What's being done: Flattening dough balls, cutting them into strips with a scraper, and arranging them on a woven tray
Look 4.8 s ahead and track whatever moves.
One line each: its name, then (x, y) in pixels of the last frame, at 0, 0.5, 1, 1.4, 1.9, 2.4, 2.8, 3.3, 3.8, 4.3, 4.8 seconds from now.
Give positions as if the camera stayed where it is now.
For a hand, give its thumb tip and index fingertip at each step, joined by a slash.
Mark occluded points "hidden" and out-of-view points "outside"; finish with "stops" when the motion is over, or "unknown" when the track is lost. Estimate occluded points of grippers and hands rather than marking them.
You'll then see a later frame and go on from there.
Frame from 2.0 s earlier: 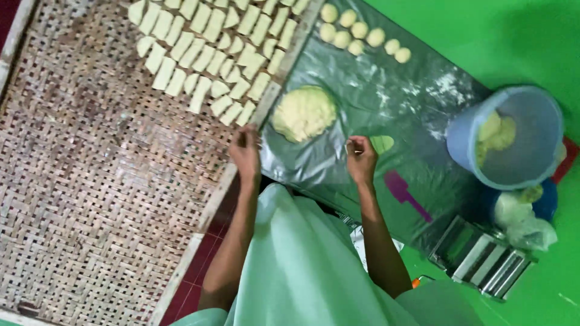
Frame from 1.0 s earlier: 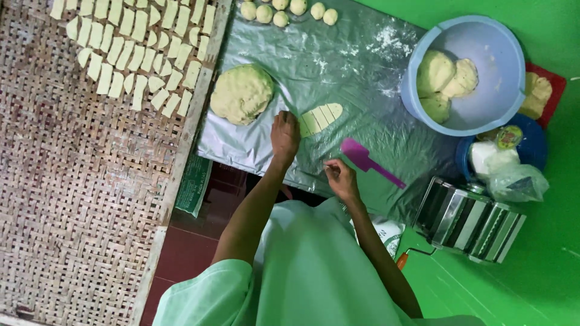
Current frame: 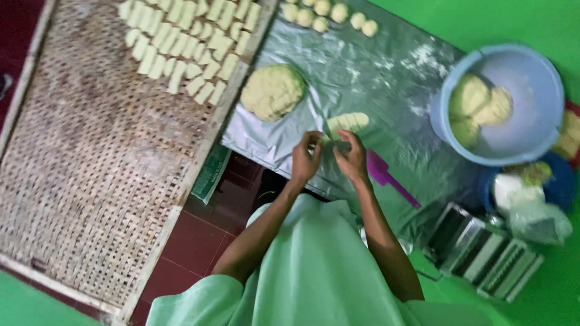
long pale dough strip: (324, 139) (280, 140) (198, 113) (107, 70) (88, 54) (93, 60) (98, 56) (91, 65) stops
long pale dough strip: (334, 125) (334, 125) (334, 125) (334, 125) (334, 125) (334, 125) (334, 125) (334, 125) (334, 125) (334, 125) (307, 144)
left hand: (320, 142)/(320, 135) (266, 144)/(261, 134) (170, 117)/(165, 113) (53, 70)/(52, 70) (37, 56)/(32, 54) (37, 65)/(31, 64) (44, 59)/(39, 50) (83, 99)/(76, 91) (233, 156)/(234, 149) (294, 154)/(293, 139) (300, 144)/(297, 139)
right hand: (336, 149)/(338, 132) (282, 148)/(279, 140) (186, 116)/(177, 109) (84, 60)/(79, 56) (46, 37)/(39, 32) (43, 36)/(36, 31) (47, 33)/(40, 33) (144, 104)/(136, 92) (275, 152)/(274, 145) (314, 177)/(314, 169) (323, 186)/(322, 179)

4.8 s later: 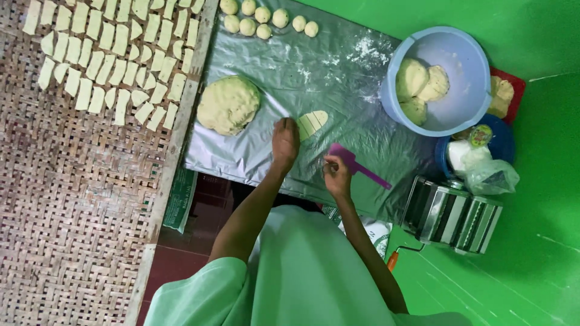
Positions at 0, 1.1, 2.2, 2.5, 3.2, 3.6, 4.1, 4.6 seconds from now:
long pale dough strip: (301, 129) (282, 145) (54, 104) (30, 82) (34, 84) (57, 71) stops
left hand: (297, 129)/(294, 125) (269, 149)/(266, 147) outside outside outside (15, 140)/(5, 124) (155, 164)/(152, 154) (263, 175)/(255, 162)
right hand: (326, 166)/(324, 159) (283, 151)/(282, 150) (6, 97)/outside outside outside (15, 80)/(8, 76) (185, 148)/(178, 140) (288, 148)/(285, 143)

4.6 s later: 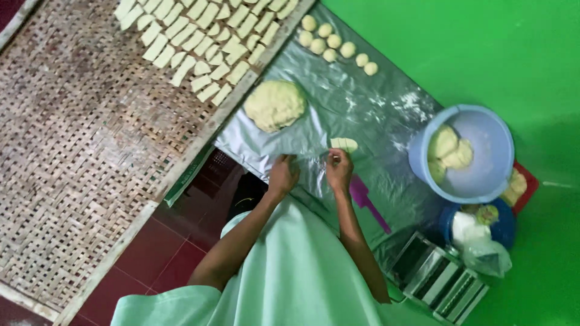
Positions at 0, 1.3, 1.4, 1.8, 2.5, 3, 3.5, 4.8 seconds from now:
pale dough strip: (335, 143) (350, 151) (351, 152) (344, 154) (332, 165) (336, 164) (325, 149) (219, 136)
short narrow dough strip: (343, 144) (343, 144) (343, 144) (343, 144) (372, 141) (372, 146) (370, 146) (231, 143)
left hand: (298, 172)/(295, 158) (319, 168)/(323, 159) (325, 166)/(329, 154) (348, 166)/(346, 151) (343, 169)/(343, 168) (347, 169)/(348, 168) (341, 161)/(329, 150) (218, 152)/(204, 139)
right hand: (330, 155)/(329, 150) (353, 153)/(353, 153) (350, 155)/(350, 153) (353, 159)/(351, 156) (378, 145)/(375, 134) (376, 148)/(375, 144) (374, 148)/(373, 145) (233, 142)/(227, 138)

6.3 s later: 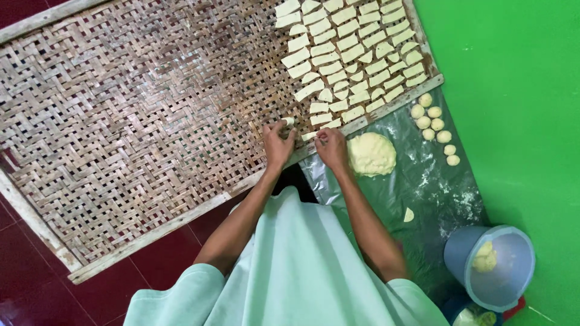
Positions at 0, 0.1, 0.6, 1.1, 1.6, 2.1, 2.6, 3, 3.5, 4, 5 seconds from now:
pale dough strip: (288, 121) (290, 122) (302, 138) (303, 136) (306, 137) (308, 140) (320, 125) stops
short narrow dough strip: (309, 136) (310, 135) (322, 130) (334, 125) stops
small rounded dough end piece: (409, 215) (409, 215) (409, 215) (409, 215) (409, 215) (409, 215) (409, 215) (409, 215) (506, 207) (500, 207) (342, 128)
left hand: (293, 131)/(287, 123) (296, 131)/(290, 125) (305, 145)/(303, 144) (298, 141)/(294, 139) (301, 143)/(297, 140) (301, 145)/(297, 142) (303, 139)/(305, 135) (375, 178)/(374, 173) (398, 191)/(396, 184) (404, 187)/(404, 178) (335, 133)/(331, 129)
right hand: (317, 142)/(318, 137) (317, 139)/(317, 134) (309, 136)/(307, 132) (313, 137)/(314, 132) (317, 137)/(317, 134) (318, 140)/(321, 138) (362, 146)/(363, 139) (420, 201)/(422, 197) (438, 192)/(441, 192) (442, 192)/(446, 191) (345, 129)/(344, 122)

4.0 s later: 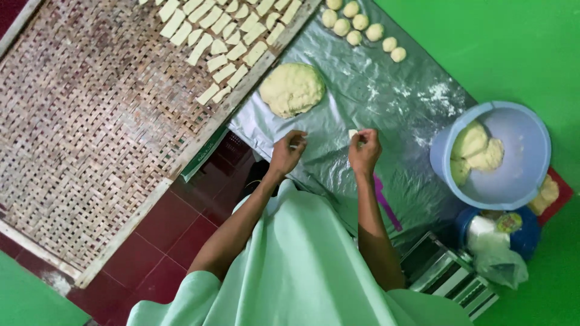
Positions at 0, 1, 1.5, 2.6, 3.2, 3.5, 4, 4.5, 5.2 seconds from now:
small rounded dough end piece: (353, 135) (203, 106) (201, 98) (217, 100) (217, 100) (222, 93) stops
small dough ball: (399, 54) (399, 54) (399, 54) (399, 54) (399, 54) (399, 54) (399, 54) (399, 54) (420, 68)
left hand: (305, 144)/(305, 135) (221, 114)/(219, 112) (212, 108)/(209, 103) (211, 103)/(207, 89) (206, 98)/(200, 86) (202, 94)/(196, 85) (287, 123)/(286, 109) (347, 125)/(351, 117) (350, 129)/(353, 122)
right hand: (357, 135)/(359, 134) (226, 107)/(223, 101) (215, 98)/(214, 94) (239, 95)/(235, 90) (266, 112)/(263, 106) (290, 115)/(290, 105) (401, 89)/(418, 79) (424, 69)/(436, 60) (417, 65)/(425, 67)

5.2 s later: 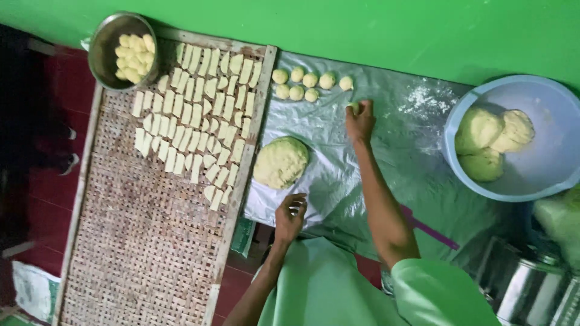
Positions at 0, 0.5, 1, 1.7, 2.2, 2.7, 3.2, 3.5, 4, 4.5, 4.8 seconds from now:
small dough ball: (353, 107) (312, 208) (333, 237) outside outside outside outside outside outside outside outside
left hand: (305, 205)/(305, 196) (310, 208)/(311, 206) (341, 260)/(338, 259) outside outside outside outside outside outside outside outside
right hand: (348, 106)/(357, 103) (309, 214)/(310, 207) (346, 254)/(341, 241) outside outside outside outside outside outside outside outside

